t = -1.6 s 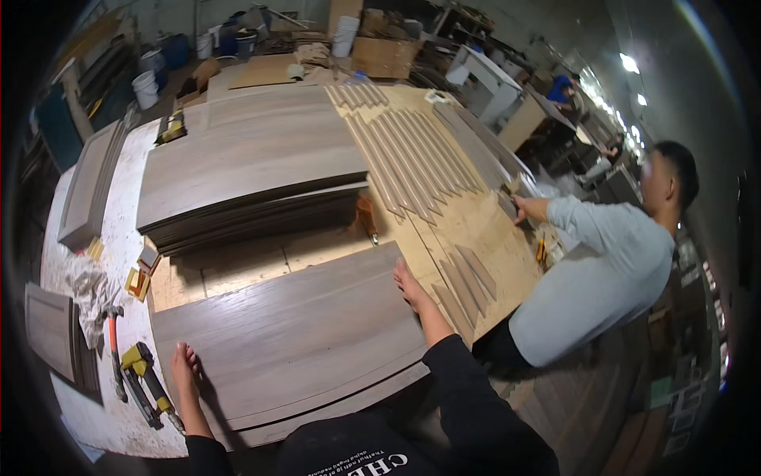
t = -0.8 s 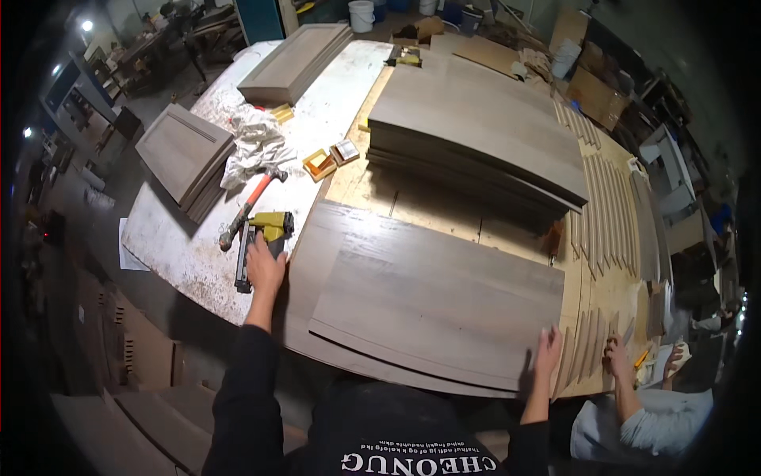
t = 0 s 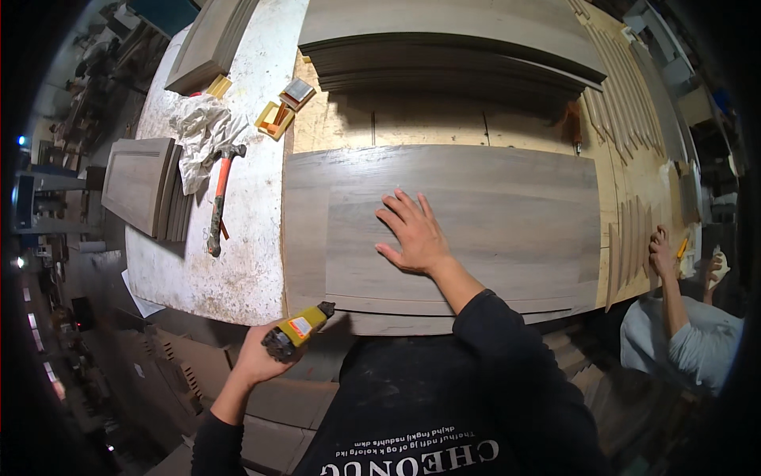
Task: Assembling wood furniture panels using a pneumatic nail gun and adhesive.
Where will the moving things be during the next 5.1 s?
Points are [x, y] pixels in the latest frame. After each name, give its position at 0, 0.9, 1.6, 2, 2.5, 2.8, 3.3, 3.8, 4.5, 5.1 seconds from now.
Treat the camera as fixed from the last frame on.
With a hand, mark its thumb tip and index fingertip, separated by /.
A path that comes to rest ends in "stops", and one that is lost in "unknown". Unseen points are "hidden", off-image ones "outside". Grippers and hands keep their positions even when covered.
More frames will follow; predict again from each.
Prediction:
yellow pneumatic nail gun: [297, 331] [319, 333] [306, 315] [304, 311] [300, 273] [302, 273] [291, 252] [299, 218] [299, 221] [305, 200]
left hand: [304, 352]/[299, 330] [316, 348]/[309, 333] [308, 330]/[296, 318] [303, 327]/[295, 310] [301, 290]/[295, 275] [301, 291]/[294, 275] [296, 267]/[291, 253] [302, 232]/[298, 222] [303, 235]/[295, 227] [308, 214]/[301, 211]

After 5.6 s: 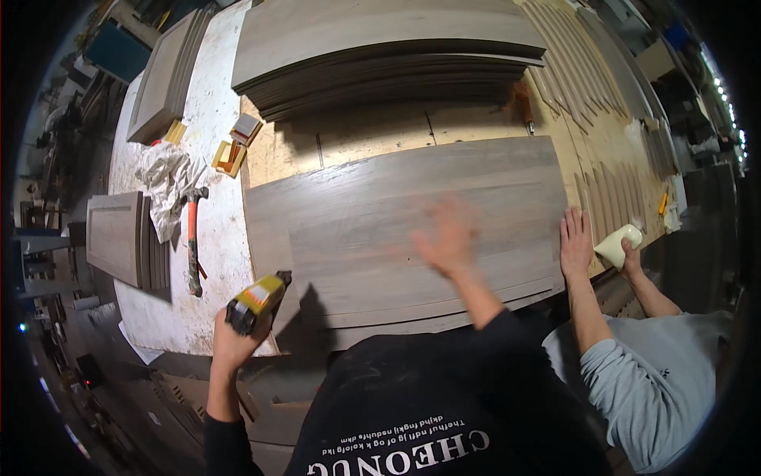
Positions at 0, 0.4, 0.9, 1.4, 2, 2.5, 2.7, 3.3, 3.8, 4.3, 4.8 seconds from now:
yellow pneumatic nail gun: [258, 302] [260, 357] [285, 358] [292, 353] [298, 353] [340, 349] [341, 348] [384, 349] [393, 351] [453, 341] [450, 338]
grey wooden door panel with trim: [426, 257] [420, 257] [362, 258] [360, 259] [360, 259] [356, 261] [356, 262] [345, 265] stops
left hand: [268, 319]/[261, 304] [275, 370]/[268, 365] [297, 372]/[287, 360] [302, 366]/[292, 357] [304, 370]/[294, 359] [344, 365]/[333, 350] [345, 365]/[333, 350] [383, 367]/[375, 349] [389, 370]/[381, 346] [447, 368]/[439, 342] [442, 365]/[436, 337]
right hand: [418, 237]/[429, 207] [525, 220]/[551, 209] [463, 217]/[493, 196] [460, 217]/[491, 196] [457, 219]/[488, 199] [447, 224]/[479, 201] [448, 223]/[480, 201] [437, 236]/[465, 212] [456, 266]/[462, 244] [458, 270]/[463, 254] [458, 270]/[463, 255]

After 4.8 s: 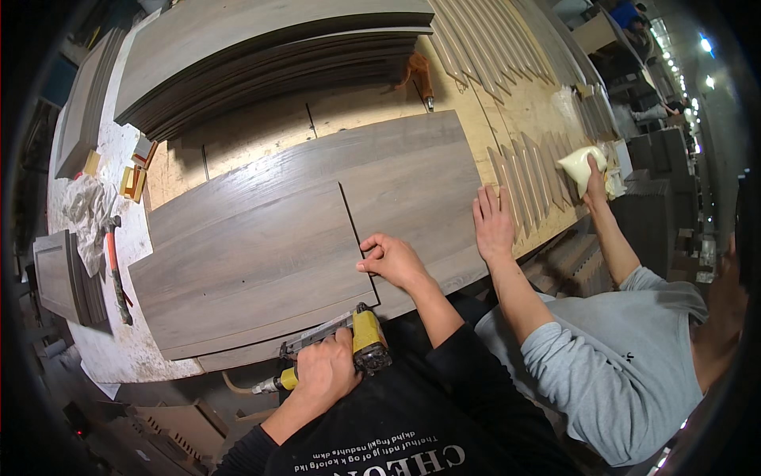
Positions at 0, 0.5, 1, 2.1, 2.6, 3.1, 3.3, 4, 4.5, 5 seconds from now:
yellow pneumatic nail gun: [358, 340] [345, 333] [344, 296] [328, 246] [333, 247] [300, 214] [302, 196] [277, 187] [284, 187] [276, 201]
left hand: [355, 369]/[342, 341] [341, 355]/[329, 324] [344, 315]/[329, 300] [337, 270]/[315, 260] [340, 268]/[314, 253] [315, 234]/[300, 233] [317, 214]/[303, 219] [290, 201]/[283, 206] [297, 202]/[281, 210] [280, 217]/[272, 220]
right hand: [361, 267]/[366, 249] [361, 266]/[363, 250] [378, 286]/[375, 278] [360, 266]/[369, 254] [360, 263]/[368, 252] [360, 265]/[371, 253] [359, 268]/[370, 257] [360, 269]/[371, 259] [361, 268]/[372, 257] [381, 258]/[397, 243]

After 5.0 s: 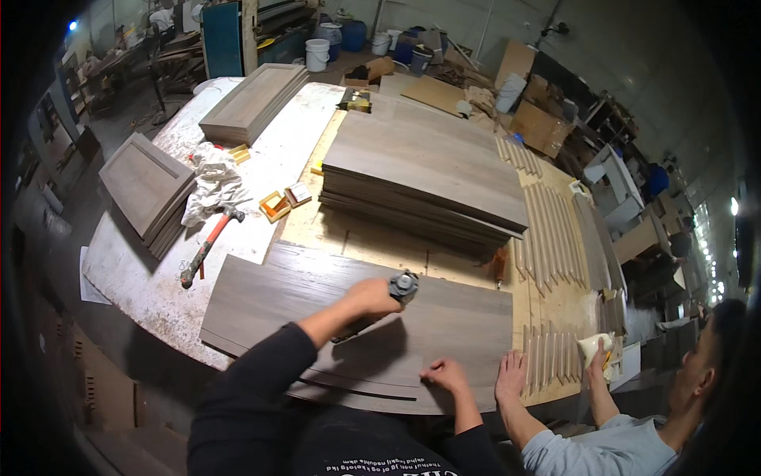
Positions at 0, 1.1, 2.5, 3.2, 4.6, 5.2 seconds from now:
yellow pneumatic nail gun: [395, 295] [311, 271] [245, 259] [169, 291] stops
grey wooden door panel with trim: [312, 327] [320, 319] hidden [310, 334] [389, 345] [393, 333]
left hand: [393, 306]/[382, 306] [305, 290]/[292, 290] [246, 278]/[238, 277] [180, 305]/[162, 289] [205, 291]/[223, 293] [217, 268]/[207, 250]
right hand: [421, 373]/[435, 368] [410, 302]/[430, 294] unknown

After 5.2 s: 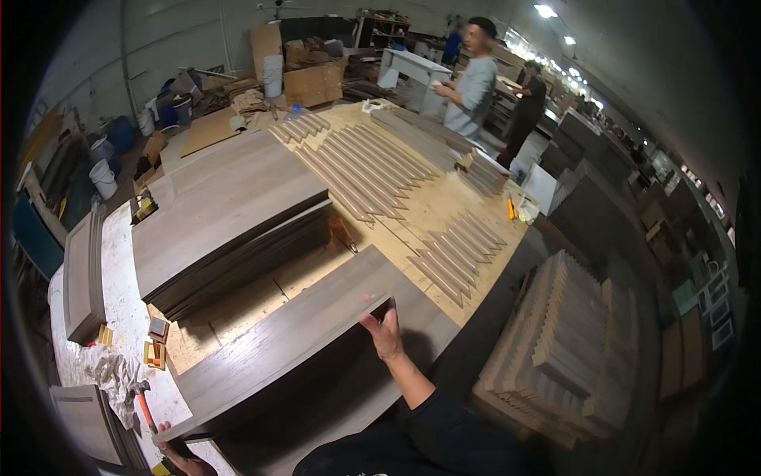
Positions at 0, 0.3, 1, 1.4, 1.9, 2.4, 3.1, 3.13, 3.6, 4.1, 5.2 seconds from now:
grey wooden door panel with trim: [285, 387] [283, 397] [276, 392] [204, 434] [105, 447] hidden [80, 422] stops
plain grey wooden panel: [226, 219] [226, 219] [226, 219] [226, 219] [226, 219] [226, 219] [226, 219] [230, 219] [216, 221] [287, 337] [332, 357]
left hand: [173, 436]/[157, 430] [154, 452]/[150, 438] [203, 428]/[201, 422] outside unknown
right hand: [360, 318]/[371, 293] [381, 296]/[370, 295] [395, 305]/[397, 294] [305, 353]/[318, 332] [183, 391]/[178, 375] [104, 420]/[116, 422] [299, 238]/[316, 213] [300, 226]/[319, 202] [295, 205]/[311, 191] [400, 304]/[393, 300] [436, 311]/[455, 291]

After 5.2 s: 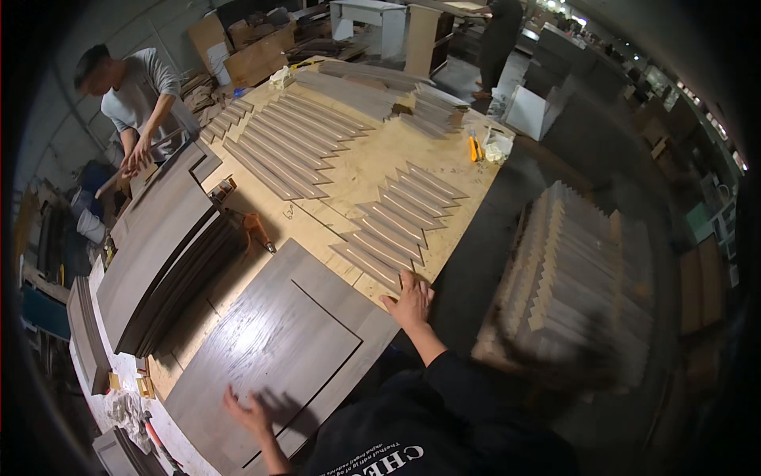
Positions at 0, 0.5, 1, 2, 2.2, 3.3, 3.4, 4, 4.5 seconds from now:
short mitred wooden trim strip: [369, 269] [378, 311] [304, 312] [306, 308] [306, 309] [305, 305] [305, 305] [320, 313] [326, 313]
long mitred wooden trim strip: [271, 170] [271, 170] [271, 170] [271, 170] [271, 170] [334, 226] [329, 218] [225, 305] [241, 349]
left hand: [248, 394]/[227, 385] [336, 329]/[318, 305] [318, 321]/[307, 321] [338, 328]/[304, 328] [334, 332]/[296, 332] [329, 237]/[320, 245] [335, 218]/[326, 221] [223, 351]/[202, 333] [243, 377]/[226, 357]
right hand: [385, 298]/[405, 271] [377, 304]/[369, 313] [338, 339]/[327, 336] [320, 314]/[319, 309] [317, 306]/[316, 299] [390, 298]/[375, 293] [382, 309]/[370, 299] [328, 332]/[332, 300] [335, 328]/[335, 300]

